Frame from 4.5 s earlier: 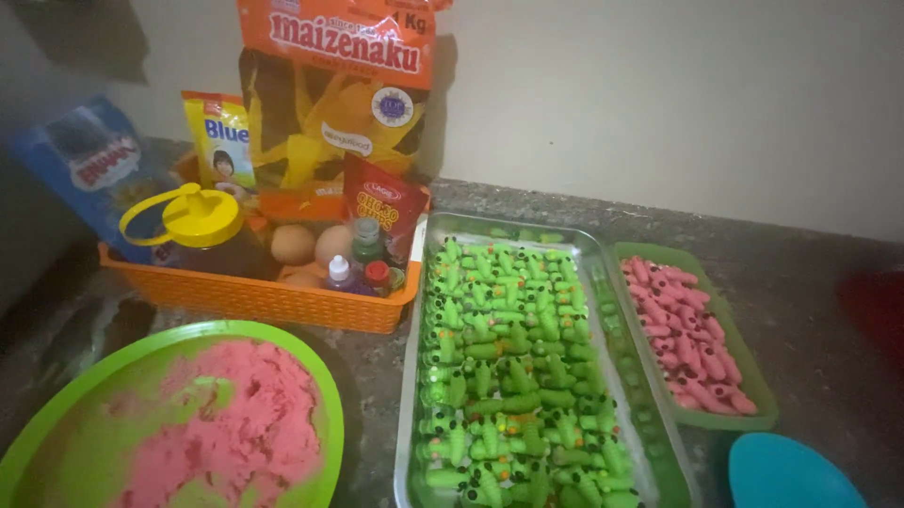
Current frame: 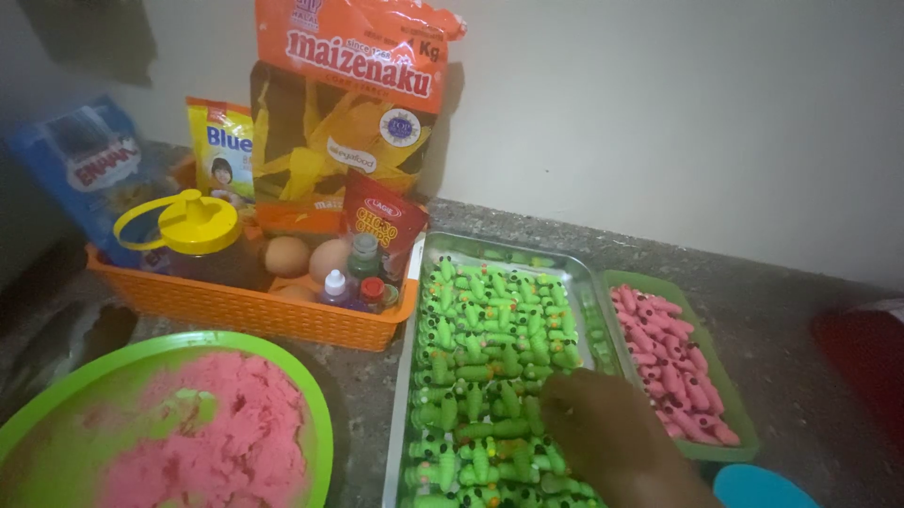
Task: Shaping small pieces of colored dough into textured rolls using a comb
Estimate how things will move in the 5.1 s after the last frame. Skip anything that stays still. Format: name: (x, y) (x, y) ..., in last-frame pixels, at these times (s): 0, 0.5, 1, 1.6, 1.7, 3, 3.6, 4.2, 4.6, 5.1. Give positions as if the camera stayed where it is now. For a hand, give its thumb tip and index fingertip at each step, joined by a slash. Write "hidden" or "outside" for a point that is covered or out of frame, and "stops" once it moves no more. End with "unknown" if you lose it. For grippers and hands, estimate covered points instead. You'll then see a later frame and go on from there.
right hand: (560, 409)/(560, 427) (699, 497)/(696, 489) unknown

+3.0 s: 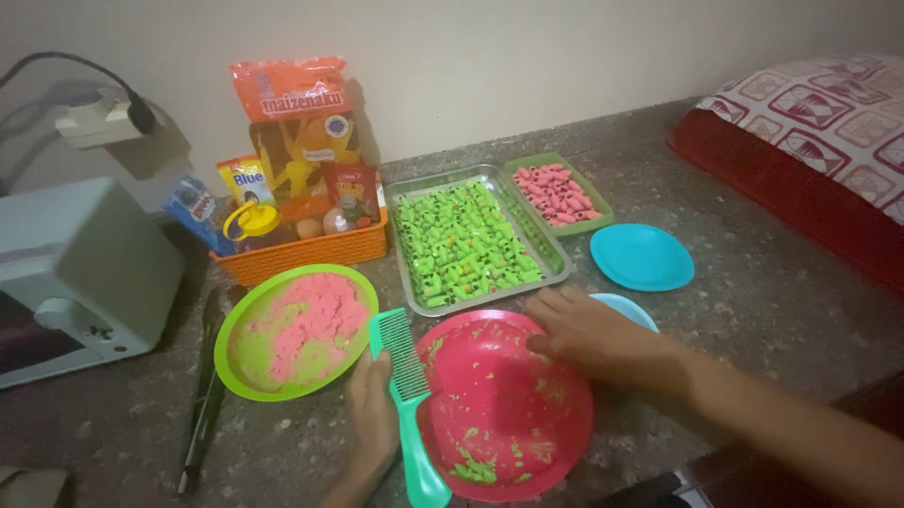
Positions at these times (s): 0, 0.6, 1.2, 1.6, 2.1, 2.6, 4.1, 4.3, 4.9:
green plastic comb: (407, 406) (413, 407) (406, 412) (407, 412) (409, 411) (403, 422) (413, 355) (427, 353) (413, 302)
small piece of green dough: hidden hidden hidden hidden hidden (462, 482) (494, 368) (510, 369) (513, 355)
left hand: (383, 353)/(398, 332) (386, 354)/(404, 342) (377, 358)/(394, 335) (374, 360)/(391, 341) (372, 365)/(377, 349) (370, 368)/(382, 352) (365, 325)/(387, 345) (377, 322)/(393, 346) (397, 323)/(420, 305)
right hand: (540, 347)/(552, 346) (553, 368)/(554, 357) (561, 371)/(549, 377) (529, 388)/(551, 377) (531, 397)/(533, 392) (477, 476)/(456, 468) (476, 424)/(495, 370) (489, 428)/(507, 370) (543, 405)/(520, 352)

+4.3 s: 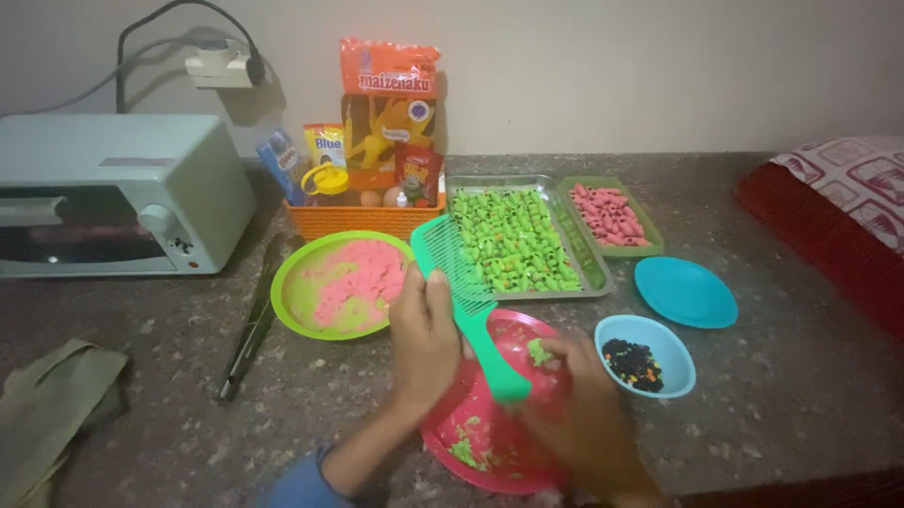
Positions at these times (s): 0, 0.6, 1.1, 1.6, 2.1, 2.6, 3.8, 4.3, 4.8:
green plastic comb: (470, 313) (459, 274) (485, 274) (461, 271) (462, 279) (461, 277) (493, 272) stops
small piece of green dough: (538, 351) (544, 340) (468, 342) (434, 334) (431, 342) (430, 339) (461, 346) stops
left hand: (433, 275)/(441, 300) (442, 289)/(464, 280) (459, 285)/(507, 281) (433, 285)/(464, 290) (431, 292)/(466, 304) (429, 289)/(465, 304) (457, 285)/(500, 289) stops
right hand: (508, 400)/(536, 352) (564, 390)/(550, 340) (468, 355)/(462, 347) (497, 434)/(491, 393) (466, 437)/(474, 439) (474, 462)/(498, 456) (533, 396)/(491, 362) (492, 449)/(471, 444) (525, 389)/(492, 386)

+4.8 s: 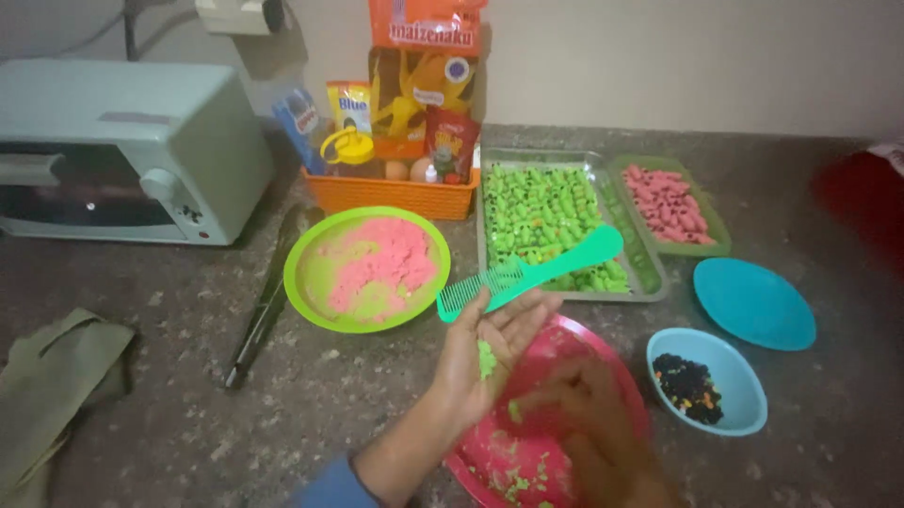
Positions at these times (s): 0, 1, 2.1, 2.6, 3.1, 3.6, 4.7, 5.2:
green plastic comb: (530, 277) (565, 291) (556, 202) (536, 196) (537, 222) (545, 194) (572, 196) (557, 220)
small piece of green dough: (486, 358) hidden hidden (545, 279) (544, 284) hidden (513, 248) (548, 276)
left hand: (487, 288)/(536, 297) (495, 297)/(564, 280) (544, 207)/(560, 168) (521, 210)/(568, 194) (522, 217)/(558, 201) (527, 160)/(569, 145) (492, 168)/(534, 136) (538, 182)/(570, 149)
right hand: (563, 426)/(523, 413) (482, 349)/(448, 247) (628, 247)/(601, 118) (586, 222)/(562, 105) (572, 209)/(567, 111) (526, 169)/(542, 45) (657, 145)/(651, 118) (695, 182)/(703, 61)

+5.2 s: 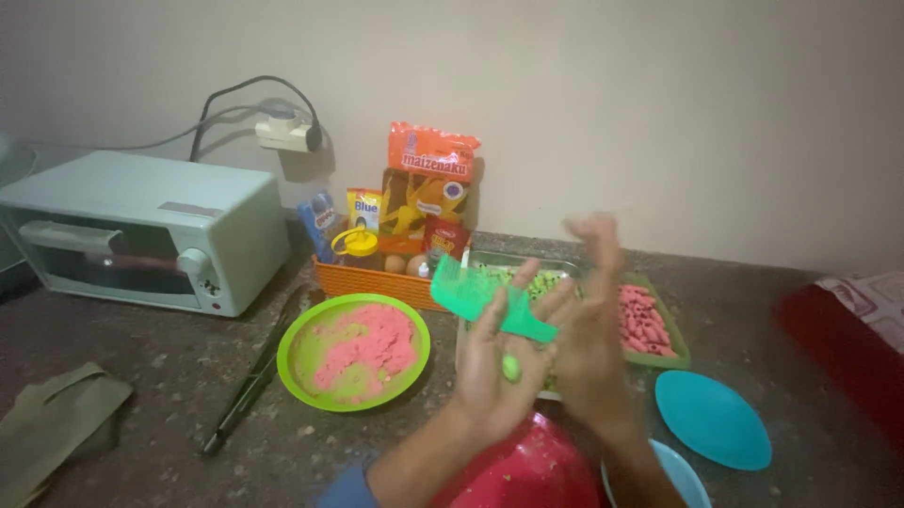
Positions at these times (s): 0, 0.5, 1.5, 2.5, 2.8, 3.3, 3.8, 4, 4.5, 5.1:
green plastic comb: (520, 319) (525, 315) (485, 292) (480, 300) (485, 293) (493, 292) (534, 327) (532, 340) (493, 384) (440, 384)
small piece of green dough: (510, 367) (530, 382) hidden hidden hidden hidden (546, 386) (530, 388) (476, 393) hidden
left hand: (503, 286)/(534, 262) (521, 301)/(548, 267) (515, 354)/(490, 255) (497, 298)/(545, 287) (511, 301)/(527, 256) (517, 305)/(539, 255) (511, 299)/(560, 293) (502, 306)/(540, 308) (444, 341)/(529, 346) (452, 375)/(508, 346)
right hand: (592, 302)/(608, 216) (608, 308)/(588, 225) (517, 325)/(522, 244) (589, 334)/(587, 261) (572, 312)/(600, 237) (546, 304)/(578, 224) (553, 288)/(568, 216) (557, 324)/(600, 239) (484, 410)/(494, 338) (460, 340)/(468, 290)

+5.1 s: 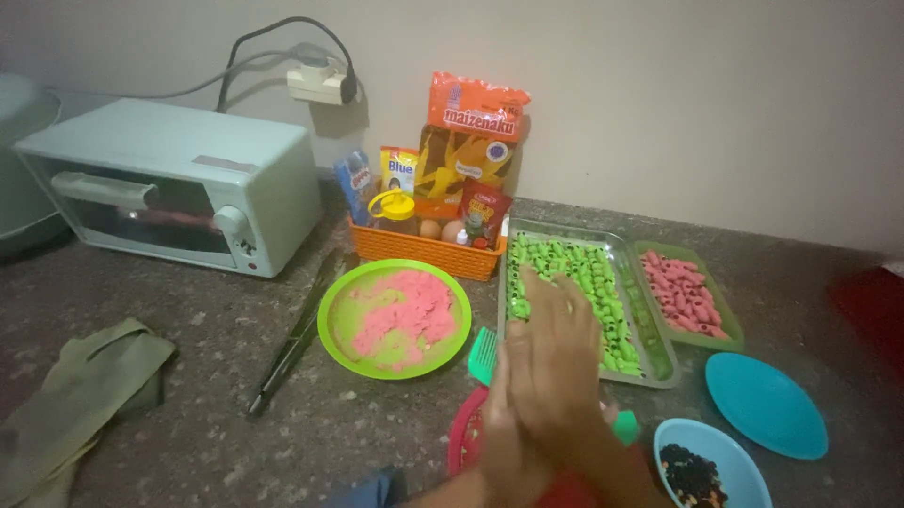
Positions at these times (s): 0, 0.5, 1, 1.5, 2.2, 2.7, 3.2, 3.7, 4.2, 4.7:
green plastic comb: (487, 361) (544, 411) (519, 377) (536, 381) (516, 393) (553, 396) (548, 395) (556, 396) (554, 395) (547, 397)
small piece of green dough: hidden hidden (506, 352) (513, 362) (523, 365) (531, 368) (534, 365) (542, 370) stops
left hand: (501, 352)/(561, 326) (525, 369)/(601, 349) (487, 327)/(555, 317) (485, 334)/(541, 318) (501, 350)/(561, 310) (510, 345)/(567, 338) (511, 346)/(573, 331) (509, 349)/(579, 338) stops
right hand: (521, 320)/(527, 266) (559, 292)/(563, 251) (519, 351)/(547, 279) (514, 373)/(536, 322) (532, 303)/(526, 256) (556, 341)/(596, 270) (546, 384)/(589, 327) (541, 398)/(593, 335) (536, 398)/(574, 341) (551, 394)/(622, 337)

